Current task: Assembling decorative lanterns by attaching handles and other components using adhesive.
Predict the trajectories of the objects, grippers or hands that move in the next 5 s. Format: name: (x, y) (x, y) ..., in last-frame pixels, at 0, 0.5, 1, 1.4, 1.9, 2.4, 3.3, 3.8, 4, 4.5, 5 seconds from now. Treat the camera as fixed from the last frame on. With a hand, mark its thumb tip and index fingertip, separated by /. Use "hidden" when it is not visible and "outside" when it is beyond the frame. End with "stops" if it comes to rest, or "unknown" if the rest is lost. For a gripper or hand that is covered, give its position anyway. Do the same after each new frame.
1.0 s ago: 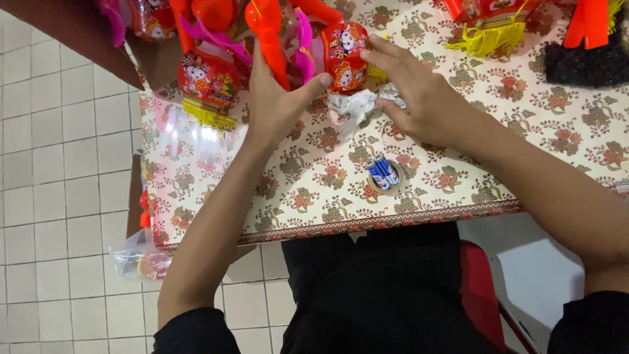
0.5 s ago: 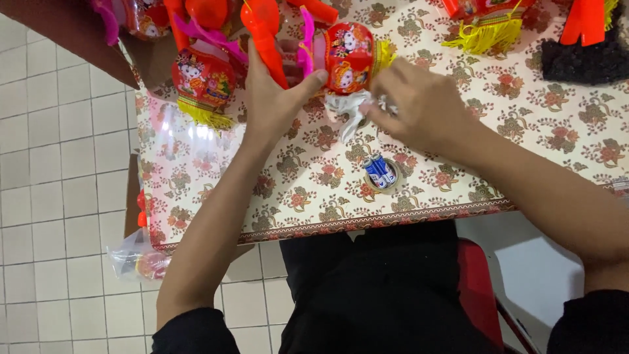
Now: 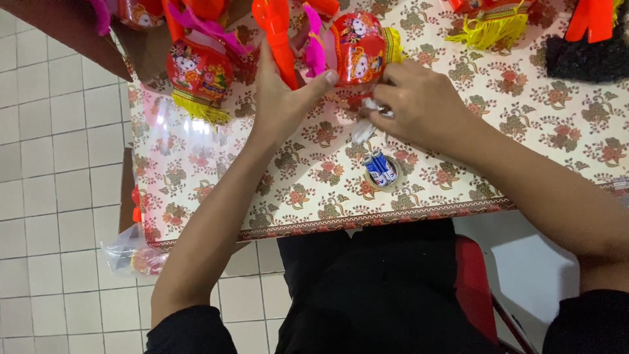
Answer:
red toy lantern with pink top, orange handle and yellow tassel: (352, 49) (350, 51) (353, 64) (362, 64) (370, 70) (381, 79) (359, 62) (344, 56) (353, 52) (336, 29) (394, 73)
crumpled white tissue: (370, 118) (395, 58) (381, 63) (380, 61) (382, 52) (397, 49) (383, 62) (357, 66) (378, 68) (353, 50) (387, 9)
left hand: (336, 73)/(287, 22) (319, 71)/(284, 24) (343, 87)/(298, 25) (357, 100)/(319, 43) (378, 113)/(342, 53) (382, 121)/(338, 45) (360, 81)/(323, 41) (332, 67)/(316, 67) (331, 68)/(323, 66) (311, 63)/(322, 71) (386, 113)/(362, 55)
right hand: (365, 111)/(378, 96) (399, 46)/(411, 40) (389, 52)/(398, 52) (390, 52)/(390, 44) (375, 71)/(376, 31) (393, 41)/(380, 29) (383, 59)/(371, 36) (345, 77)/(344, 25) (369, 60)/(368, 11) (342, 70)/(323, 84) (428, 11)/(407, 19)

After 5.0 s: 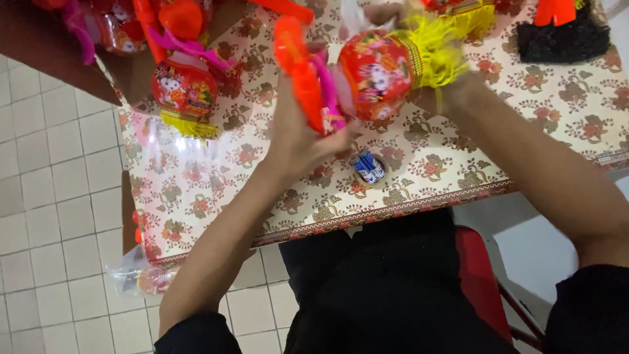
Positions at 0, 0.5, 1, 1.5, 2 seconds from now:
red toy lantern with pink top, orange handle and yellow tassel: (369, 77) (353, 98) (346, 77) (344, 105) (378, 54)
left hand: (366, 115)/(336, 63) (353, 131)/(328, 78) (343, 118)/(301, 39) (312, 112)/(308, 90) (223, 50)/(239, 24)
right hand: (395, 16)/(376, 24) (350, 91)/(340, 76) (392, 46)/(387, 86) (356, 147)/(344, 70) (393, 94)/(398, 20)

